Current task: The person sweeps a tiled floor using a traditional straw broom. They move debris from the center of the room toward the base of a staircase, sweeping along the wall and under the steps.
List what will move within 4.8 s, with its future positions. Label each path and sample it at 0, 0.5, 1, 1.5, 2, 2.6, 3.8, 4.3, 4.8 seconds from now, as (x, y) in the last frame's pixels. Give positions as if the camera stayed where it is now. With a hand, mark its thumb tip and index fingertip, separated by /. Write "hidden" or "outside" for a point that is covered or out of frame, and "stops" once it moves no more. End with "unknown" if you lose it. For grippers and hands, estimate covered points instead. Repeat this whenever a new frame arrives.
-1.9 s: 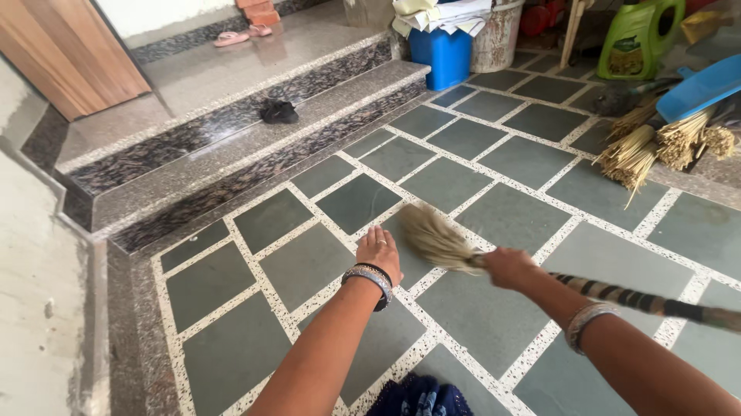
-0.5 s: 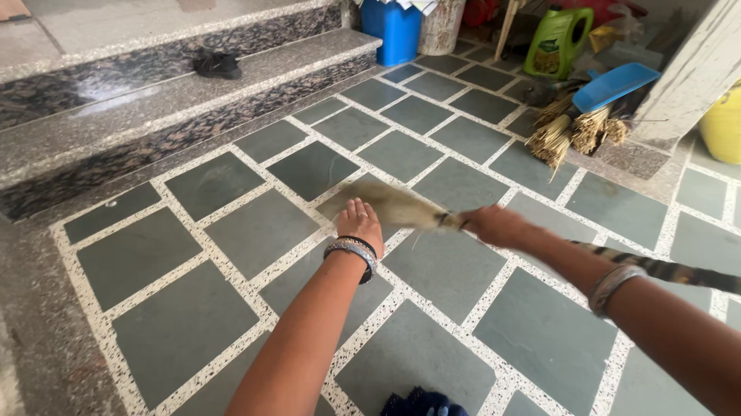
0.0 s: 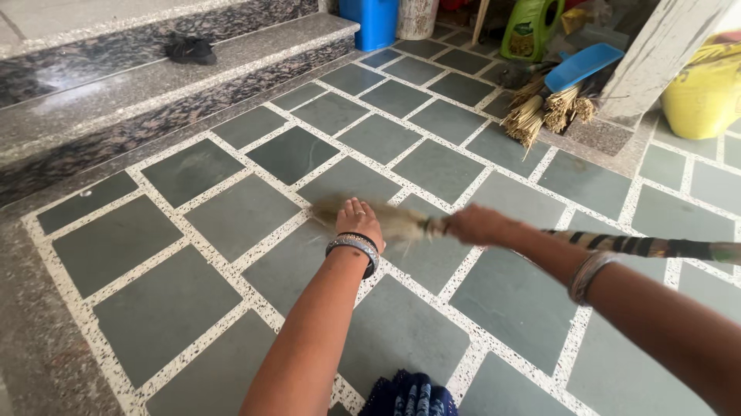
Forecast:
straw broom with striped handle: (435, 226) (419, 249) (397, 236) (391, 217) (385, 188) (373, 182) (361, 149) (323, 124) (311, 134)
left hand: (382, 241)/(362, 200) (368, 245)/(354, 211) (329, 231)/(310, 189) (302, 220)/(286, 186) (298, 247)/(278, 205) (295, 243)/(276, 207) (288, 204)/(264, 172) (289, 206)/(259, 178) (308, 199)/(278, 173)
right hand: (452, 231)/(446, 230) (443, 253)/(432, 252) (423, 240)/(408, 239) (414, 220)/(399, 217) (402, 193)/(397, 192) (393, 189)/(382, 186) (374, 147)/(365, 150) (336, 121)/(327, 123) (326, 135)/(315, 131)

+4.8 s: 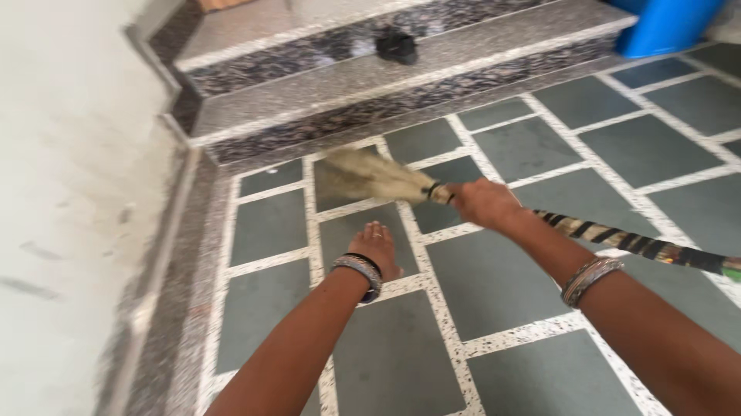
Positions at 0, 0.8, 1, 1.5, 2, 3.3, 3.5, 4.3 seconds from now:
straw broom with striped handle: (439, 193) (469, 187) (429, 198) (444, 168) (426, 147) (434, 151) (417, 118) (393, 137)
left hand: (399, 270)/(384, 224) (374, 247)/(360, 207) (377, 244)/(362, 205) (368, 213)/(348, 178) (376, 223)/(348, 190) (388, 185)/(367, 156) (376, 190)/(355, 160) (374, 165)/(352, 144)
right hand: (455, 202)/(447, 191) (485, 195)/(484, 192) (446, 203)/(441, 200) (459, 169)/(456, 169) (438, 152)/(439, 153) (452, 147)/(442, 145) (431, 118)/(425, 118) (407, 131)/(402, 136)

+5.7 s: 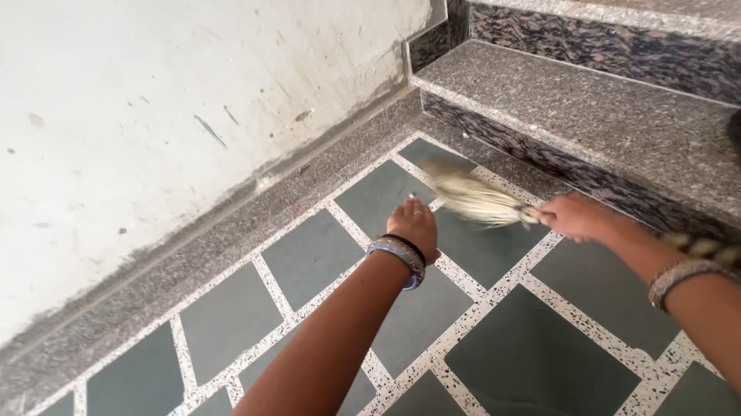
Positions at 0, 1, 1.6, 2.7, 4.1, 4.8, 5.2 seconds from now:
straw broom with striped handle: (529, 214) (588, 184) (521, 161) (468, 161) (449, 164) (465, 153) (426, 169)
left hand: (437, 252)/(421, 203) (509, 198)/(492, 166) (421, 194)/(405, 163) (378, 244)/(357, 198) (427, 230)/(401, 199) (412, 238)/(381, 205) (407, 233)/(373, 203)
right hand: (545, 217)/(541, 218) (607, 188)/(595, 186) (539, 166)/(533, 153) (467, 188)/(467, 186) (463, 175)/(455, 166) (471, 168)/(472, 167) (444, 178)/(436, 170)

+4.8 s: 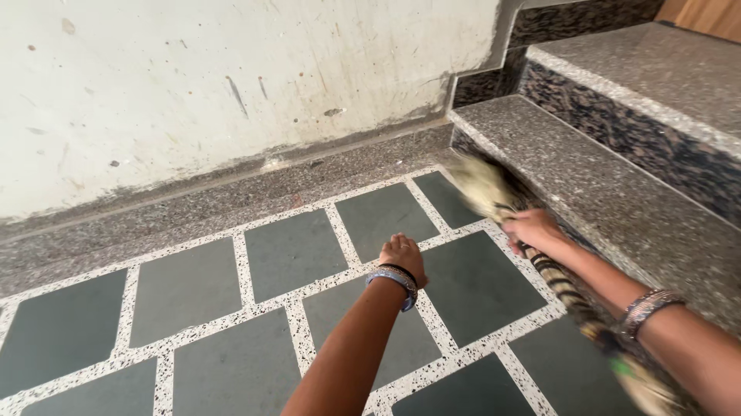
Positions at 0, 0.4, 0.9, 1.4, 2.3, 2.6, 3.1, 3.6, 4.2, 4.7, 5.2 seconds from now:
straw broom with striped handle: (504, 214) (460, 217) (470, 214) (463, 215) (476, 218) (402, 230) (355, 251) (347, 259) (316, 286) (350, 316) (343, 290)
left hand: (427, 280)/(406, 238) (423, 274)/(398, 233) (428, 267)/(402, 228) (429, 263)/(403, 225) (405, 277)/(380, 237) (391, 291)/(363, 246) (346, 329)/(318, 276) (317, 329)/(294, 275) (283, 356)/(265, 298) (280, 394)/(264, 334) outside/(218, 349)
right hand: (506, 230)/(507, 230) (476, 232)/(470, 222) (484, 232)/(479, 219) (476, 229)/(472, 220) (473, 230)/(472, 229) (414, 247)/(407, 231) (367, 266)/(363, 258) (351, 270)/(355, 277) (322, 302)/(325, 305) (351, 328)/(357, 335) (340, 315)/(343, 314)

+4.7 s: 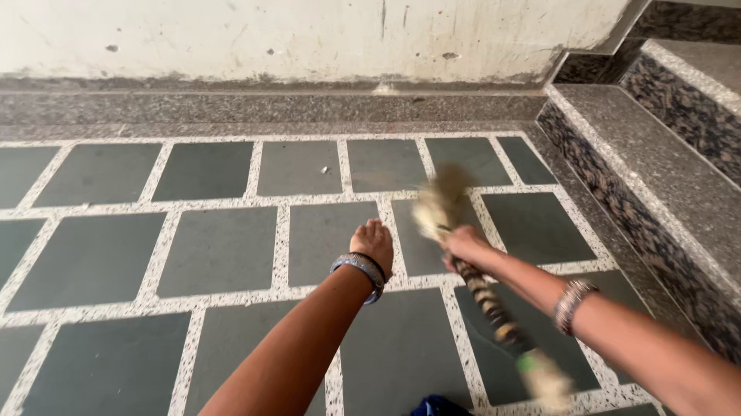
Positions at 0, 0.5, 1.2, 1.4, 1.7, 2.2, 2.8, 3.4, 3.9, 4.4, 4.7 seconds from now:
straw broom with striped handle: (443, 232) (440, 212) (349, 225) (370, 195) (334, 249) (307, 283) (357, 240) (360, 177) (374, 176) (336, 162) (295, 170)
left hand: (388, 269)/(381, 224) (366, 270)/(356, 221) (316, 291)/(303, 237) (296, 285)/(281, 233) (295, 301)/(278, 245) (278, 315)/(262, 259) (265, 313)/(245, 258) (266, 246)/(250, 192) (268, 252)/(248, 204) (264, 242)/(239, 196) (258, 230)/(232, 186)
right hand: (442, 241)/(445, 248) (433, 230)/(433, 231) (351, 226)/(348, 233) (371, 203)/(372, 208) (339, 260)/(338, 263) (310, 295)/(316, 301) (358, 246)/(363, 253) (361, 195)/(354, 188) (373, 184)/(375, 189) (337, 179)/(338, 177) (295, 185)/(295, 188)

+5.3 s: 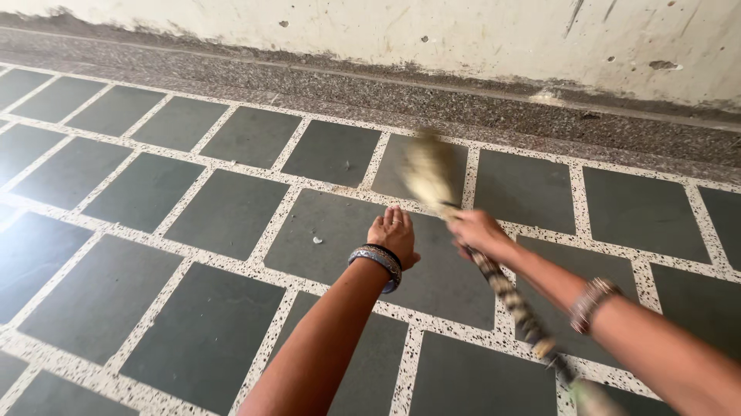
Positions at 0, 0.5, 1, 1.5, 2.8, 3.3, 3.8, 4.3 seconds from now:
straw broom with striped handle: (450, 213) (445, 238) (441, 221) (458, 204) (388, 240) (404, 235) (417, 216) (427, 199)
left hand: (418, 256)/(405, 209) (375, 298)/(354, 246) (339, 315)/(325, 259) (355, 297)/(336, 244) (330, 305)/(310, 249) (316, 312)/(292, 253) (330, 301)/(307, 245) (361, 286)/(340, 233)
right hand: (452, 225)/(445, 223) (442, 260)/(441, 255) (436, 236)/(438, 243) (456, 218)/(458, 226) (385, 256)/(391, 262) (393, 252)/(397, 259) (406, 233)/(405, 230) (427, 209)/(427, 212)

